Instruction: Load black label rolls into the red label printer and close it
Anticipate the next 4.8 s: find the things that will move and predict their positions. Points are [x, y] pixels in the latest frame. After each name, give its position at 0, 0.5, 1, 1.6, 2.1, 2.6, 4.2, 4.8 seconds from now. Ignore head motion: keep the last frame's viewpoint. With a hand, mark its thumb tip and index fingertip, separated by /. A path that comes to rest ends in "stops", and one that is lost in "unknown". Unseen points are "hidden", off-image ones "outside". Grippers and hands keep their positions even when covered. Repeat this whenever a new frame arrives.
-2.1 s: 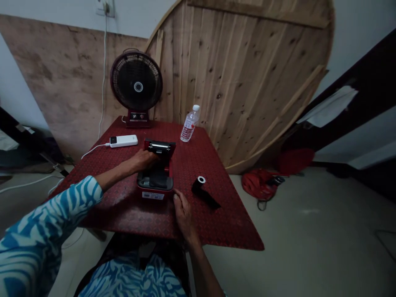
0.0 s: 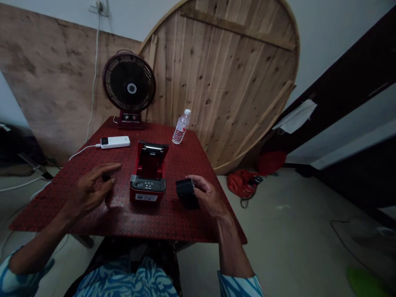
black label roll: [184, 188] [163, 207] [159, 203] [153, 199] [152, 196] [148, 221] [148, 167] [152, 174]
left hand: [117, 179]/[120, 166] [160, 201]/[167, 193] [156, 198]/[163, 189] [152, 201]/[148, 189] [156, 202]/[146, 189] [140, 212]/[152, 205] [145, 171]/[149, 168] [149, 181]/[151, 181]
right hand: [190, 188]/[187, 178] [174, 209]/[167, 197] [171, 205]/[168, 213] [185, 205]/[182, 196] [161, 215]/[160, 201] [159, 221]/[156, 206] [179, 212]/[173, 207] [178, 210]/[172, 205]

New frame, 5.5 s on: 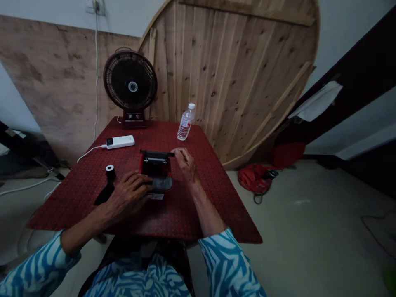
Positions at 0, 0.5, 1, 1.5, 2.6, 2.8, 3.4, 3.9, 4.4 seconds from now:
left hand: [149, 194]/[153, 190] [144, 191]/[144, 172] [136, 177]/[137, 165] [140, 178]/[143, 163] stops
right hand: [177, 151]/[170, 154] [176, 175]/[169, 175] [176, 181]/[171, 173] [183, 200]/[178, 194] [157, 169]/[151, 169] [143, 172]/[140, 175] [158, 170]/[157, 172] [156, 171]/[151, 167] [154, 171]/[150, 165]

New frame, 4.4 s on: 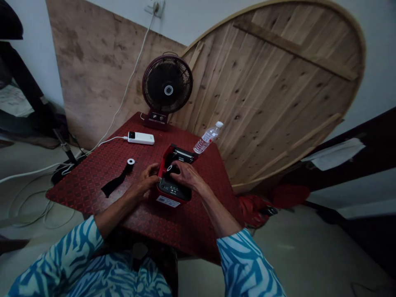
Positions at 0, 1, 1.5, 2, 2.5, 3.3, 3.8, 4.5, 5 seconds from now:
black label roll: [130, 166] [130, 166] [132, 165] [172, 173] [171, 174] [178, 181] hidden hidden hidden
black label roll: [173, 170] [210, 197] stops
left hand: [161, 180]/[161, 165] [125, 161]/[124, 152] [133, 169]/[133, 162] [173, 175]/[180, 170] [173, 172]/[174, 176] [172, 187]/[174, 188] [169, 193]/[172, 194] [164, 191]/[166, 175] [166, 173]/[162, 159]
right hand: [172, 175]/[169, 169] [205, 198]/[211, 189] [215, 213]/[223, 204] [215, 214]/[217, 205] [213, 215]/[211, 206] [231, 214]/[235, 204] [203, 168]/[196, 168] [196, 189]/[188, 187] [191, 189]/[188, 179]

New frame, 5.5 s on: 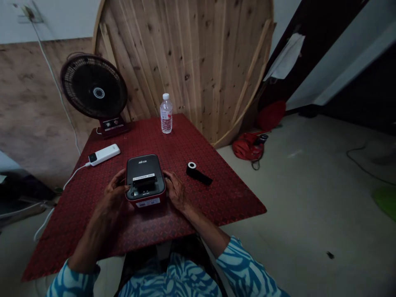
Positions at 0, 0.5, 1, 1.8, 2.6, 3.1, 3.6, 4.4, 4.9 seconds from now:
black label roll: hidden [145, 178] [145, 178] [144, 172] [103, 171] [100, 190] [102, 198] [108, 196] [96, 194]
black label roll: [191, 169] [191, 169] [193, 168] [197, 187] [200, 187] [189, 192] [174, 204] [164, 217] [161, 216]
left hand: [132, 186]/[128, 170] [131, 186]/[128, 170] [130, 183]/[128, 171] [144, 176]/[144, 177] [103, 177]/[100, 169] [98, 198]/[97, 188] [101, 200]/[100, 195] [104, 193]/[109, 184] [97, 196]/[94, 187]
right hand: [167, 179]/[160, 172] [175, 174]/[170, 164] [190, 171]/[186, 162] [197, 187]/[196, 177] [202, 186]/[202, 175] [193, 191]/[190, 179] [173, 208]/[171, 187] [163, 223]/[160, 202] [159, 218]/[157, 198]

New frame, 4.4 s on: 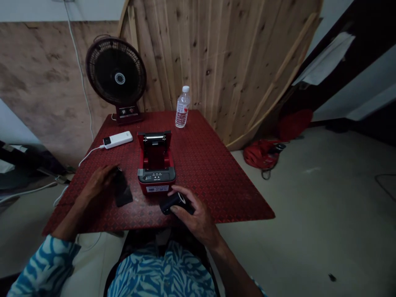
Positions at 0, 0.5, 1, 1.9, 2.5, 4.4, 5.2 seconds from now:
black label roll: [119, 177] [108, 174] stops
black label roll: [174, 202] [171, 200] [162, 203] [161, 190] [173, 200] [158, 163] [155, 163]
left hand: [116, 174]/[120, 167] [109, 176]/[107, 167] [133, 208]/[137, 191] [157, 199]/[152, 185] [163, 212]/[161, 192] [158, 161]/[148, 161] [158, 161]/[156, 160]
right hand: [172, 207]/[170, 188] [168, 202]/[167, 184] [157, 209]/[156, 188] [170, 232]/[162, 216] [171, 211]/[170, 196] [199, 201]/[193, 194] [199, 201]/[193, 194]

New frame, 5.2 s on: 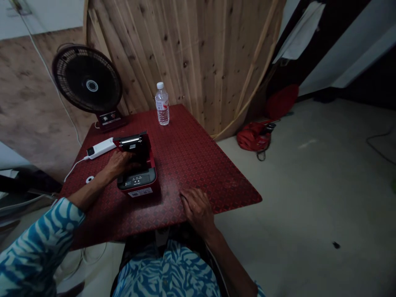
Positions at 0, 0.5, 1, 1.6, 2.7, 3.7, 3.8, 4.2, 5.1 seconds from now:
left hand: [141, 165]/[139, 163] [135, 172]/[136, 171] [129, 187]/[138, 182] [131, 196]/[135, 189] [121, 177]/[122, 165] [123, 179]/[124, 166] stops
right hand: [185, 197]/[178, 192] [185, 197]/[178, 192] [171, 180]/[164, 173] [146, 149]/[142, 151] [171, 163]/[166, 159] [146, 168]/[139, 168] [127, 177]/[120, 179] [134, 164]/[134, 167] [139, 168]/[135, 164]

